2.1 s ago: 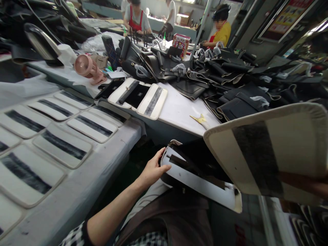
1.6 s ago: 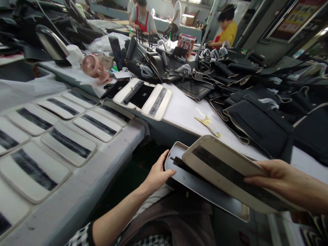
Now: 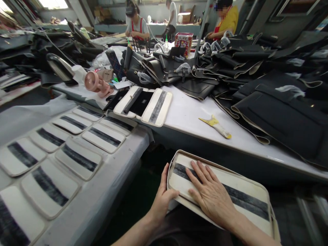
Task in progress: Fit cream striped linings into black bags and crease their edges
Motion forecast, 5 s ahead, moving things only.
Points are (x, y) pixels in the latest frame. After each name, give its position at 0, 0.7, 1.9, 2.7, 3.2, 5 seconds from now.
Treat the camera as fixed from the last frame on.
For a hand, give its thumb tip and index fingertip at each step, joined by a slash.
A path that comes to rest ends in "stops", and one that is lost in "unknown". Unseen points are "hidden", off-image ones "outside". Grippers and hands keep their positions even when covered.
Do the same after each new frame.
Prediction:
cream lining panel with dark stripe: (219, 193) (220, 192) (227, 194) (228, 195) (227, 192) (219, 188)
black bag with pale interior: (215, 202) (217, 199) (225, 202) (227, 202) (226, 197) (217, 192)
left hand: (177, 193)/(169, 164) (172, 165)/(173, 167) (174, 169)/(173, 174) (178, 163)/(170, 167) (180, 164)/(171, 163) (259, 223)/(272, 216)
right hand: (191, 188)/(186, 170) (185, 185)/(182, 166) stops

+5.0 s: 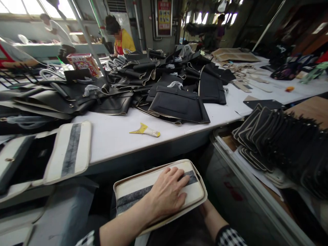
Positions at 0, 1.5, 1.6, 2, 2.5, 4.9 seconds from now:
left hand: (188, 195)/(192, 181) (192, 197)/(193, 186) (192, 198)/(194, 185) (195, 199)/(196, 182) (194, 201)/(195, 183) (196, 196)/(195, 179)

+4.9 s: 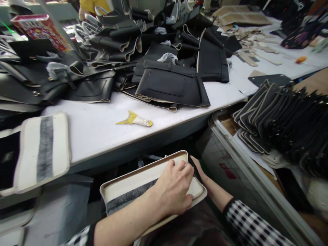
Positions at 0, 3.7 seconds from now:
black bag with pale interior: (153, 191) (150, 172)
left hand: (195, 195)/(194, 174) (173, 168)/(174, 156)

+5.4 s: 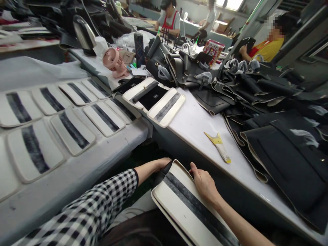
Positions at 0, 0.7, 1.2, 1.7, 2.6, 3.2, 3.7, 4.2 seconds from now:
cream lining panel with dark stripe: (194, 206) (192, 205) (191, 202) (190, 200) (191, 204) (188, 200) (197, 209) (200, 215)
black bag with pale interior: (184, 205) (184, 203) (184, 201) (185, 203) (184, 207) (181, 200) (191, 213) (199, 211)
right hand: (192, 163)/(189, 176) (186, 163)/(183, 181) (188, 164)/(179, 164) (184, 165)/(182, 172) (183, 163)/(177, 171) (181, 163)/(174, 164) (184, 168)/(179, 163) (209, 193)/(201, 183)

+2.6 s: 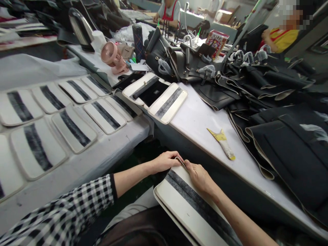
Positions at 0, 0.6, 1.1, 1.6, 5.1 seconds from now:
cream lining panel with dark stripe: (194, 203) (191, 199) (200, 207) (203, 213) (197, 203)
black bag with pale interior: (187, 205) (183, 198) (194, 212) (202, 210) (200, 196)
left hand: (179, 164)/(183, 163) (177, 166)/(176, 170) (189, 156)/(184, 158) (190, 174)/(186, 166) outside
right hand: (185, 160)/(179, 169) (183, 161)/(176, 162) (187, 166)/(181, 161) (213, 192)/(203, 181) outside

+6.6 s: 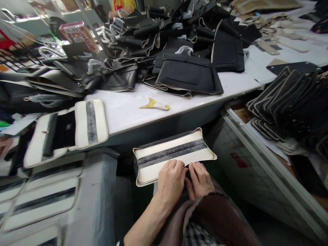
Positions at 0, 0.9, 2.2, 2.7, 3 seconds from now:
left hand: (184, 169)/(184, 172) (161, 173)/(159, 176) unknown
right hand: (188, 177)/(191, 165) (174, 182)/(172, 171) (156, 189)/(150, 181) (157, 187)/(150, 179) (160, 184)/(154, 177)

